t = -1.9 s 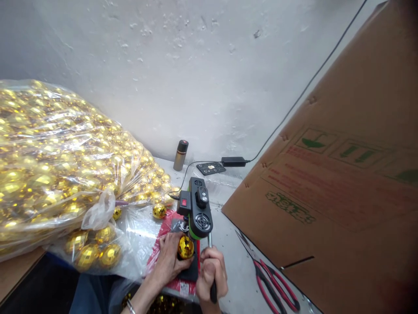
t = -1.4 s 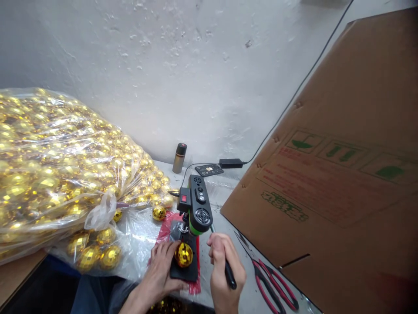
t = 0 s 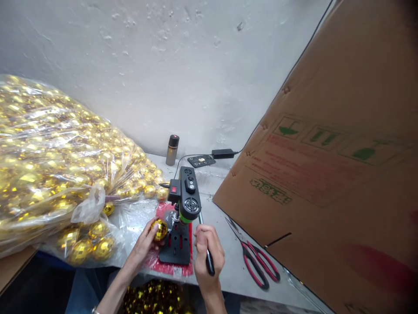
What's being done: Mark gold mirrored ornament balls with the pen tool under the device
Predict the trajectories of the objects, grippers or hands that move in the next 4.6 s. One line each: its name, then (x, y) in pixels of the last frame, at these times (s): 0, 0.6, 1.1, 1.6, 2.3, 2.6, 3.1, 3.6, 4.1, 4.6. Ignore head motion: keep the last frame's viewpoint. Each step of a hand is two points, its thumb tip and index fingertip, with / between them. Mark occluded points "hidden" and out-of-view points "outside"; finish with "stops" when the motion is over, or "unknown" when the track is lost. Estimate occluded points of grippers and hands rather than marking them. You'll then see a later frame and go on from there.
drill press lever with black grip: (208, 256) (208, 257) (213, 252) (215, 247) (213, 253) (209, 257) (207, 263) stops
gold mirrored ornament ball: (159, 230) (173, 232) (174, 230) (177, 233) stops
left hand: (158, 222)/(159, 218) (175, 237)/(171, 223) (177, 235)/(172, 224) (178, 242)/(175, 226) (181, 240)/(176, 225) (180, 241)/(176, 226) stops
right hand: (201, 234)/(193, 245) (202, 235)/(193, 244) (204, 227)/(194, 237) (207, 221)/(198, 234) (205, 228)/(195, 237) (203, 235)/(194, 246) (201, 242)/(191, 250) stops

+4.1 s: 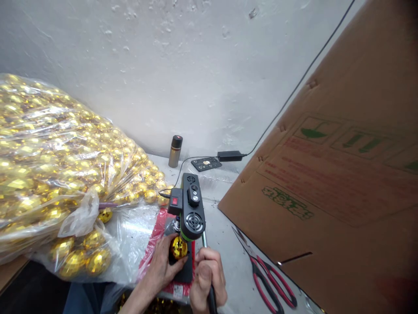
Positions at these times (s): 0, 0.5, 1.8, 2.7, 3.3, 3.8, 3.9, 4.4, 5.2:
drill press lever with black grip: (211, 291) (211, 292) (215, 283) (212, 284) (219, 276) (218, 281) (218, 281) (211, 288) (210, 288)
gold mirrored ornament ball: hidden hidden (145, 200) (147, 212) (171, 263) (178, 259) (178, 260) (178, 255) (176, 253)
left hand: (183, 255)/(178, 239) (182, 255)/(178, 237) (165, 282)/(170, 270) (154, 213)/(154, 202) (176, 249)/(171, 232) (182, 253)/(180, 235) (182, 253)/(180, 235) (184, 254)/(181, 239) (183, 256)/(181, 239)
right hand: (205, 264)/(193, 274) (204, 264)/(194, 272) (208, 251)/(196, 260) (206, 252)/(194, 263) (210, 245)/(199, 261) (209, 250)/(196, 261) (209, 251)/(196, 260) (206, 260)/(194, 271) (204, 262)/(193, 270)

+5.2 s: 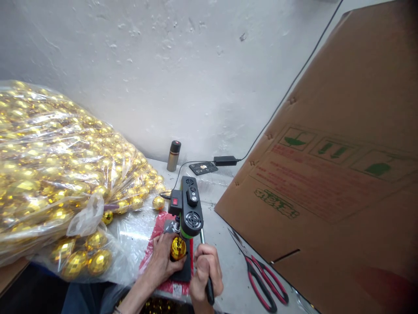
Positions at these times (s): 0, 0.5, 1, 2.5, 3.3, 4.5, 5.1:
drill press lever with black grip: (208, 282) (209, 283) (197, 278) (218, 266) (217, 269) (208, 283) (208, 283)
gold mirrored ornament ball: (159, 203) (159, 203) (159, 203) (162, 227) (176, 251) stops
left hand: (181, 257)/(180, 241) (181, 257)/(180, 240) (181, 258)/(180, 241) (166, 219)/(165, 219) (179, 255)/(176, 236) (182, 256)/(178, 241) (183, 257)/(179, 241)
right hand: (202, 258)/(192, 267) (203, 257)/(193, 268) (196, 262)/(187, 267) (210, 237)/(199, 253) (209, 240)/(199, 257) (202, 259)/(192, 268) (203, 259)/(193, 268)

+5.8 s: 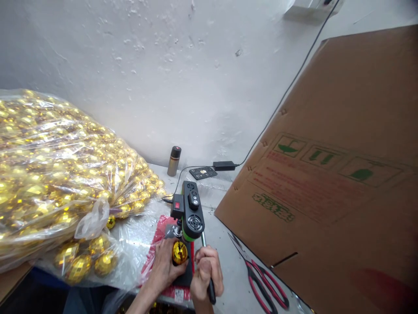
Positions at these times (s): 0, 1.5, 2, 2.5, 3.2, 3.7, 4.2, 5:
drill press lever with black grip: (210, 283) (212, 279) (210, 281) (214, 278) (219, 276) (217, 280) (204, 286) (218, 271)
right hand: (206, 259)/(195, 269) (207, 252)/(197, 264) (203, 258)/(195, 269) (208, 250)/(199, 264) (211, 247)/(203, 265) (210, 252)/(201, 268) (201, 265)/(192, 273) (210, 243)/(201, 257)

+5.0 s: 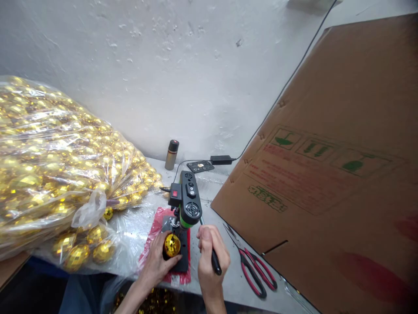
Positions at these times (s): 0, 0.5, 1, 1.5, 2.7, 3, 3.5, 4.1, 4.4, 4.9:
drill press lever with black grip: (214, 256) (209, 259) (210, 261) (210, 263) (210, 257) (216, 248) (214, 255) (206, 267) stops
gold mirrored ornament ball: (172, 245) (159, 290) (154, 295) hidden hidden hidden hidden hidden hidden hidden
gold mirrored ornament ball: hidden hidden hidden hidden (143, 214) (166, 237) (177, 243) (179, 240) stops
left hand: (176, 253)/(171, 233) (164, 303)/(158, 271) (159, 307)/(155, 276) (155, 297)/(151, 269) (144, 206)/(144, 203) (166, 230)/(161, 222) (176, 247)/(173, 229) (178, 252)/(175, 231) stops
right hand: (206, 231)/(198, 244) (204, 235)/(195, 251) (204, 236)/(195, 251) (202, 238)/(194, 250) (202, 233)/(195, 244) (208, 222)/(201, 241) (207, 228)/(199, 246) (201, 243)/(192, 255) (200, 246)/(191, 257) (200, 248)/(191, 257)

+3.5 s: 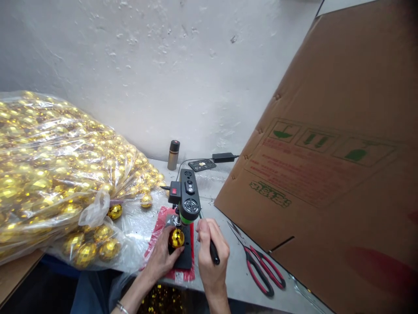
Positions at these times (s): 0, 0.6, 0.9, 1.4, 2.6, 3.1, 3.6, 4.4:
drill press lever with black grip: (212, 249) (207, 262) (207, 264) (207, 265) (197, 264) (210, 255) (209, 253) (210, 252)
gold mirrored ornament ball: (176, 238) (179, 235) (178, 234) (178, 233) (176, 237) (168, 284) hidden hidden
gold mirrored ornament ball: (146, 201) (146, 201) (146, 201) (146, 201) (146, 201) (146, 201) (148, 207) (177, 236)
left hand: (180, 245)/(176, 227) (182, 250)/(179, 230) (182, 251)/(180, 231) (182, 251)/(180, 231) (184, 248)/(180, 229) (159, 232)/(156, 219) (155, 201)/(151, 205) (179, 242)/(176, 225)
right hand: (205, 223)/(198, 240) (201, 239)/(193, 251) (200, 242)/(192, 253) (201, 244)/(193, 253) (198, 249)/(189, 255) (202, 231)/(194, 241) stops

